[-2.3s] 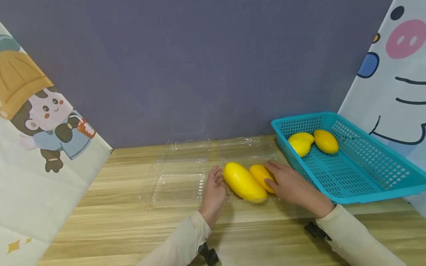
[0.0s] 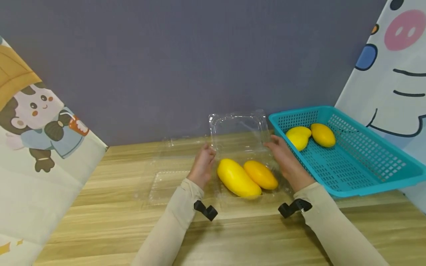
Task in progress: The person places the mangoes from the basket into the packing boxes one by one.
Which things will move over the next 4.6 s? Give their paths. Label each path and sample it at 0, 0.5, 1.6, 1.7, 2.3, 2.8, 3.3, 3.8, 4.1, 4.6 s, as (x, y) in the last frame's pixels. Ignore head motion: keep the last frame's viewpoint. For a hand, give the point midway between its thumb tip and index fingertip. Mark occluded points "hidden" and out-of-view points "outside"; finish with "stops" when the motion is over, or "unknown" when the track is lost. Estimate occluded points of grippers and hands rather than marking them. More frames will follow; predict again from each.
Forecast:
large yellow mango: (238, 180) (238, 180) (238, 182) (237, 181) (236, 175) (235, 176) (230, 171) (229, 170) (230, 170) (232, 168)
small orange-yellow mango: (261, 175) (260, 175) (261, 177) (261, 176) (259, 171) (258, 171) (252, 167) (251, 167) (252, 167) (253, 164)
left hand: (213, 148) (213, 145) (213, 146) (213, 146) (212, 144) (204, 137) (201, 135) (203, 146) (208, 154) (214, 162)
right hand: (273, 138) (273, 134) (280, 131) (280, 131) unknown

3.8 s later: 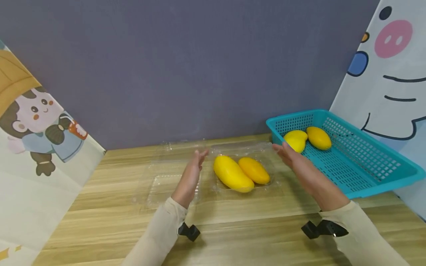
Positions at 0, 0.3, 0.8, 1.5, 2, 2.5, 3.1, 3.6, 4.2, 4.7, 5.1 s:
left hand: (204, 151) (209, 158) (216, 166) (217, 170) (215, 176) (218, 181) (223, 187) stops
right hand: (280, 143) (280, 149) (279, 157) (283, 162) (282, 171) (278, 178) stops

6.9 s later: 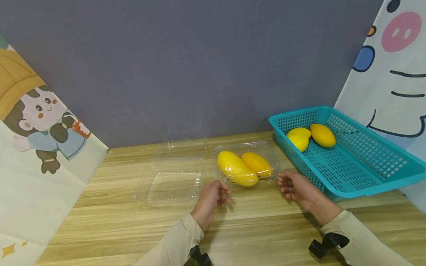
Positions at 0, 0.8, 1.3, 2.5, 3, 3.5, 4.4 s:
clear plastic clamshell box: (246, 165) (247, 163) (246, 162) (245, 162) (245, 159) (245, 154) (245, 146)
large yellow mango: (236, 169) (237, 169) (236, 168) (235, 166) (236, 164) (237, 158) (236, 150)
small orange-yellow mango: (257, 165) (258, 164) (257, 163) (255, 161) (255, 158) (255, 153) (253, 144)
left hand: (227, 187) (226, 188) (228, 184) (243, 187) (242, 181) (242, 174) (241, 163)
right hand: (281, 179) (280, 178) (280, 168) (258, 183) (257, 179) (258, 172) (254, 159)

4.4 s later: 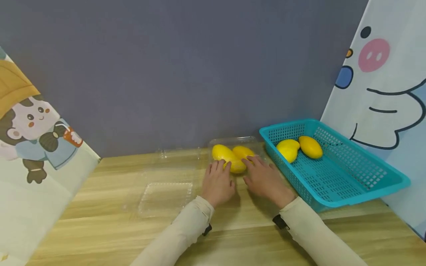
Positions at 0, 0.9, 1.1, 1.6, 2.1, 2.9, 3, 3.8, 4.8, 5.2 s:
clear plastic clamshell box: (236, 155) (234, 149) stops
large yellow mango: (228, 159) (227, 153) stops
left hand: (233, 172) (232, 166) (232, 165) (232, 166) (232, 165) (232, 164) (233, 164) (234, 162) (242, 179) (238, 196)
right hand: (245, 168) (244, 162) (244, 161) (244, 161) (245, 161) (245, 161) (245, 161) (245, 161) (241, 174) (244, 181)

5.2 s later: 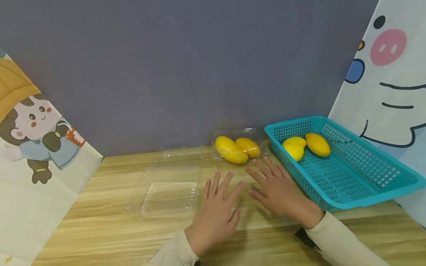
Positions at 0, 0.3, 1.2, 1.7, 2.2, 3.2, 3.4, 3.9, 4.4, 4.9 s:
clear plastic clamshell box: (172, 181) (172, 181) (172, 181) (173, 181) (174, 182) (185, 185) stops
left hand: (243, 197) (209, 187) (144, 178) (136, 180) (138, 189) (150, 194) (150, 196) stops

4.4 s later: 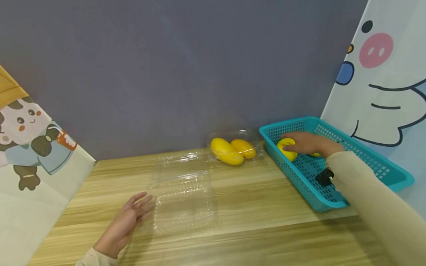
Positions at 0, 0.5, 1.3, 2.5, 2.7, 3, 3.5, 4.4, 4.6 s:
large yellow mango: (288, 149) (288, 150) (296, 153) (296, 154) (296, 154) (296, 155) (295, 153) (294, 151) (295, 149)
left hand: (146, 201) (147, 201) (147, 201) (145, 196) (147, 196) (150, 198) (153, 201) stops
right hand: (285, 144) (283, 149) (297, 150) (299, 156) stops

